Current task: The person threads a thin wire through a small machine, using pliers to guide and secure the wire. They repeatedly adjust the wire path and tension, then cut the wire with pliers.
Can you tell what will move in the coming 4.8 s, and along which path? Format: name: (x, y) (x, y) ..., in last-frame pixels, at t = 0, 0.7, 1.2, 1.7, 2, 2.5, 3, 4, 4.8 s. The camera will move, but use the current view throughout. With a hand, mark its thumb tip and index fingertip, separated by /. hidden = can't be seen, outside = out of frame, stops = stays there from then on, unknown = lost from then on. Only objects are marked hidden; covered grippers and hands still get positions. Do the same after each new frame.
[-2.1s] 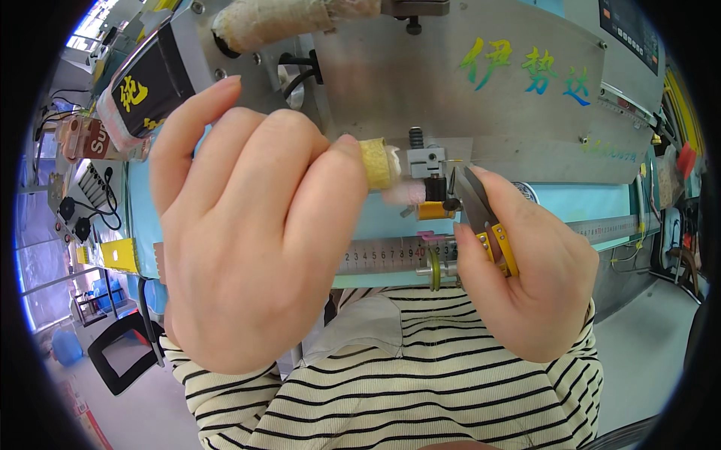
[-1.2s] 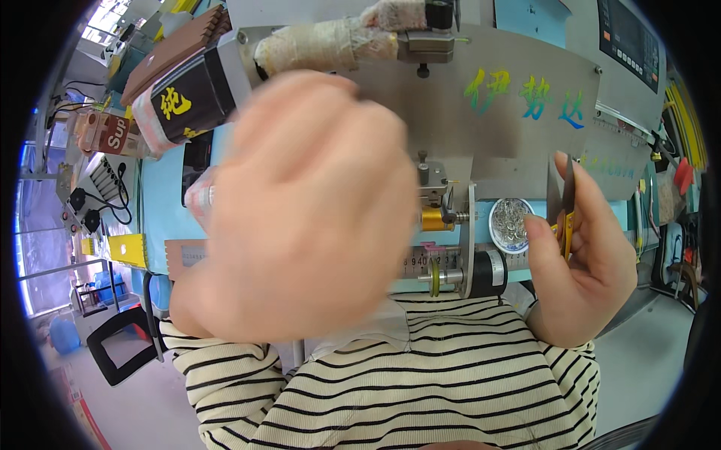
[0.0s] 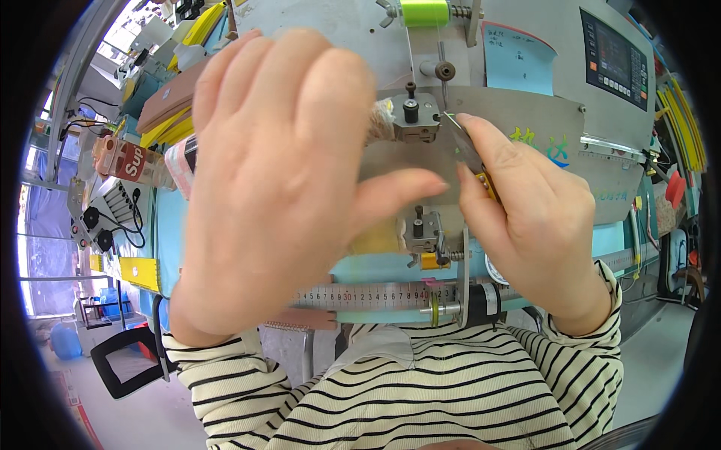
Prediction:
yellow-handled thread snips: (482, 178) (500, 267) (493, 231) (496, 231) (498, 208) (527, 215) (569, 321) hidden (535, 361)
silver pen-shaped corded tool: (635, 234) (635, 234) (635, 234) (635, 234) (635, 234) (635, 234) (635, 234) (633, 317) (504, 365)
yellow-taped spindle with clamp head: (377, 236) (395, 237) (384, 232) (374, 227) stops
beige-taped spindle with clamp head: (383, 118) (332, 116) stops
small hook with thin line: hidden (449, 225) (444, 237) (436, 215) (434, 195) (468, 252) (506, 333) (495, 295) (489, 303)
left hand: (375, 136)/(350, 105) (376, 242)/(400, 199) (424, 241)/(391, 268) (431, 324)/(418, 309) (445, 321)/(414, 308) (451, 192)/(449, 189) (503, 324)/(507, 327) (473, 298)/(477, 295) (475, 305)/(479, 301)
right hand: (474, 173)/(465, 120) (461, 250)/(453, 234) (443, 223)/(437, 229) (443, 224)/(438, 217) (449, 206)/(441, 210) (481, 192)/(471, 195) (515, 327)/(524, 325) (645, 313)/(633, 285) (495, 382)/(474, 309)

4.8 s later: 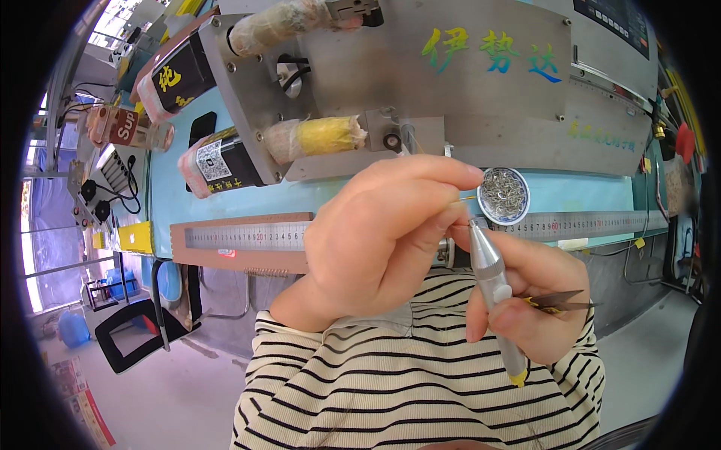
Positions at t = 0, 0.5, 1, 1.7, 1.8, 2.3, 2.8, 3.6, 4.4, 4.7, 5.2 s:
yellow-handled thread snips: (539, 303) (539, 299) (536, 296) hidden hidden hidden hidden (614, 195) (554, 207) (543, 231) (546, 230)
silver pen-shaped corded tool: (496, 295) (496, 292) (492, 289) (660, 214) (646, 201) (647, 209) stops
small hook with thin line: (467, 199) (466, 199) (463, 198) (462, 177) (462, 172) (458, 174) (464, 180) (461, 182) (486, 204) stops
left hand: (452, 209)/(453, 195) (452, 213)/(457, 200) (449, 207)/(453, 193) (436, 187)/(433, 173) (439, 182)/(428, 172) (434, 184)/(436, 168) (441, 186)/(439, 168) (440, 198)/(429, 179) (467, 213)/(455, 200) (471, 217)/(462, 204) (475, 211)/(469, 204)
right hand: (486, 324)/(461, 235) (496, 317)/(459, 232) (482, 317)/(461, 233) (670, 193)/(666, 198) (660, 194)/(657, 202) (600, 248)/(557, 221) (508, 184)/(502, 197) (549, 194)/(533, 172) (501, 205)/(498, 181) (492, 199)/(492, 186) (505, 206)/(506, 164)

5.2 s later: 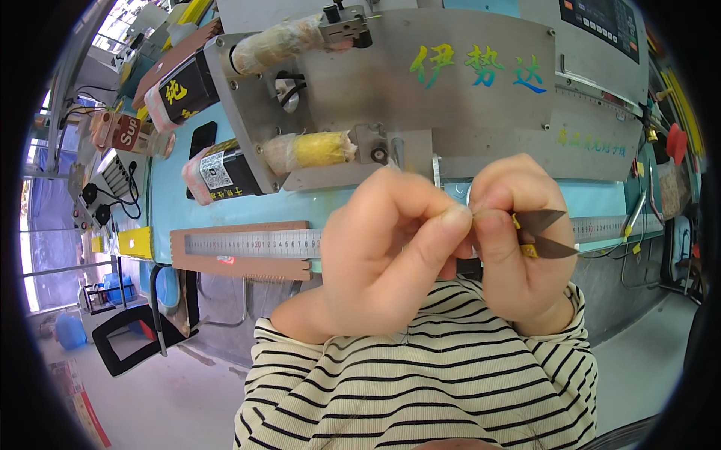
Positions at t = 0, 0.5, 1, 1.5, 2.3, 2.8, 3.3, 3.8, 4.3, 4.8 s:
yellow-handled thread snips: (527, 234) (569, 208) (606, 181) (456, 45) (454, 10) (460, 34) (481, 195) (655, 185) (640, 207) (610, 241)
silver pen-shaped corded tool: (636, 211) (636, 211) (636, 211) (636, 211) (636, 211) (636, 211) (636, 211) (642, 204) (645, 200) (589, 240)
beige-taped spindle with clamp head: (288, 40) (288, 40) (288, 40) (291, 38) (300, 41) stops
small green-wrapped hook with thin line: (375, 16) (375, 16) (375, 16) (373, 17) hidden hidden (379, 179) (376, 176) (388, 166) (373, 166)
left hand: (454, 217)/(450, 210) (542, 348)/(534, 341) (335, 240)/(329, 234) (280, 64)/(287, 7) (385, 0)/(376, 6) outside (386, 209)/(384, 183) (381, 207)/(384, 183) (380, 198)/(380, 173) (365, 190)/(356, 177)

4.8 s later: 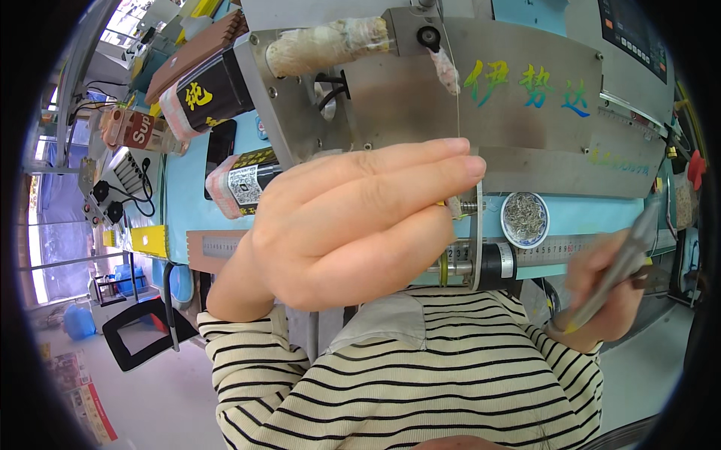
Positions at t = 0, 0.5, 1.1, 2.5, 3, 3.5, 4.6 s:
yellow-handled thread snips: (639, 276) (540, 307) (536, 308) (512, 212) (488, 216) (494, 217) (544, 253)
silver pen-shaped corded tool: (617, 268) (500, 296) (491, 296) hidden hidden hidden (642, 239)
small green-wrapped hook with thin line: (460, 218) (461, 214) (460, 215) (458, 217) (458, 215) (454, 216) (479, 260)
left hand: (421, 218)/(419, 210) (423, 223)/(423, 212) (429, 230)/(422, 214) (433, 223)/(419, 201) (431, 230)/(420, 210) (435, 239)/(420, 208) (438, 260)/(464, 263)
right hand: (630, 286)/(594, 215) (498, 323)/(469, 258) (496, 319)/(463, 244) (535, 232)/(502, 177) (512, 235)/(488, 191) (511, 237)/(489, 189) (491, 256)/(483, 261)

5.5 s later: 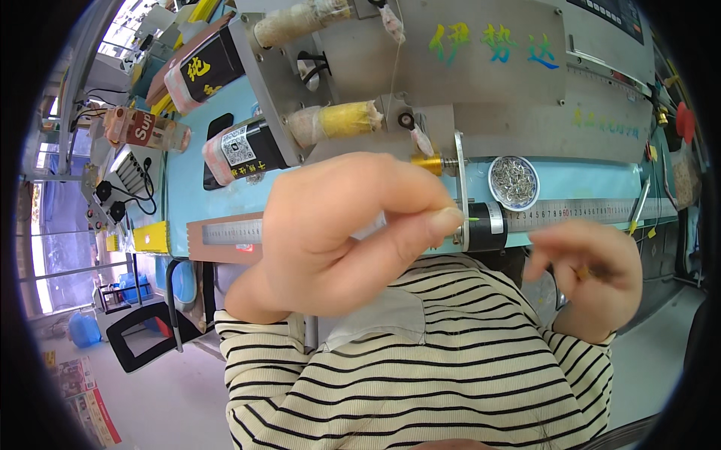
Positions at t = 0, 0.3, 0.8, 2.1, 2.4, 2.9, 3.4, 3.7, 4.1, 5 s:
yellow-handled thread snips: (591, 270) (622, 258) (539, 169) (562, 198) (527, 210) (519, 233) (516, 113) (488, 111) (466, 76) (447, 63)
yellow-taped spindle with clamp head: (347, 118) (347, 118) (347, 118) (347, 118) (347, 118) (347, 118) (392, 111) (399, 111) (400, 110) (401, 116)
small green-wrapped hook with thin line: (469, 219) (397, 217) (355, 217) hidden hidden hidden hidden hidden hidden hidden
small bare metal hook: hidden hidden hidden (515, 232) (482, 262) (455, 242) (438, 107) (419, 108) (415, 108) (422, 112)
left hand: (438, 234)/(432, 230) (391, 354)/(397, 350) (350, 227)/(341, 230) (484, 251)/(480, 232) (470, 276)/(470, 251) (443, 244)/(427, 236) (390, 141)/(393, 90) (386, 137)/(403, 84) (404, 171)/(402, 90) (387, 146)/(394, 81)
right hand: (566, 281)/(535, 246) (594, 264)/(595, 243) (523, 177)/(529, 161) (520, 216)/(520, 179) (480, 257)/(501, 210) (457, 255)/(452, 237) (458, 122)/(465, 119) (432, 113)/(438, 115) (424, 104)/(446, 113) (432, 105)/(447, 128)

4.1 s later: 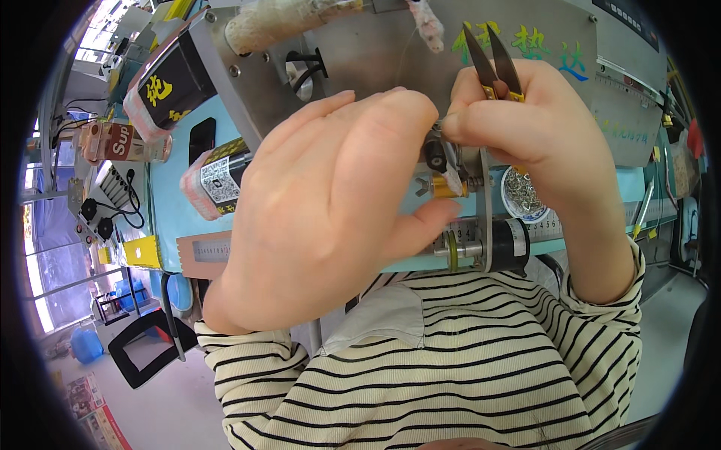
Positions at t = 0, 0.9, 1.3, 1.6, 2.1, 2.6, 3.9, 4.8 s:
yellow-handled thread snips: (502, 90) (488, 76) (520, 98) (500, 101) (495, 93) (494, 93) (455, 224) (509, 154)
yellow-taped spindle with clamp head: (435, 144) (437, 152) (429, 138) (429, 138) (429, 140) (424, 141) (397, 140) (394, 140)
left hand: (422, 200)/(429, 108) (405, 172)/(423, 99) (367, 162)/(367, 155) (379, 152)/(368, 156) (394, 162)/(372, 171) (382, 155)/(374, 156) (346, 160)/(396, 115) (321, 172)/(348, 107)
right hand: (450, 122)/(475, 133) (468, 131)/(480, 157) (473, 117)/(484, 137) (459, 118)/(467, 149) (461, 123)/(471, 147) (459, 121)/(473, 145) (415, 160)/(439, 143) (482, 151)/(478, 136)

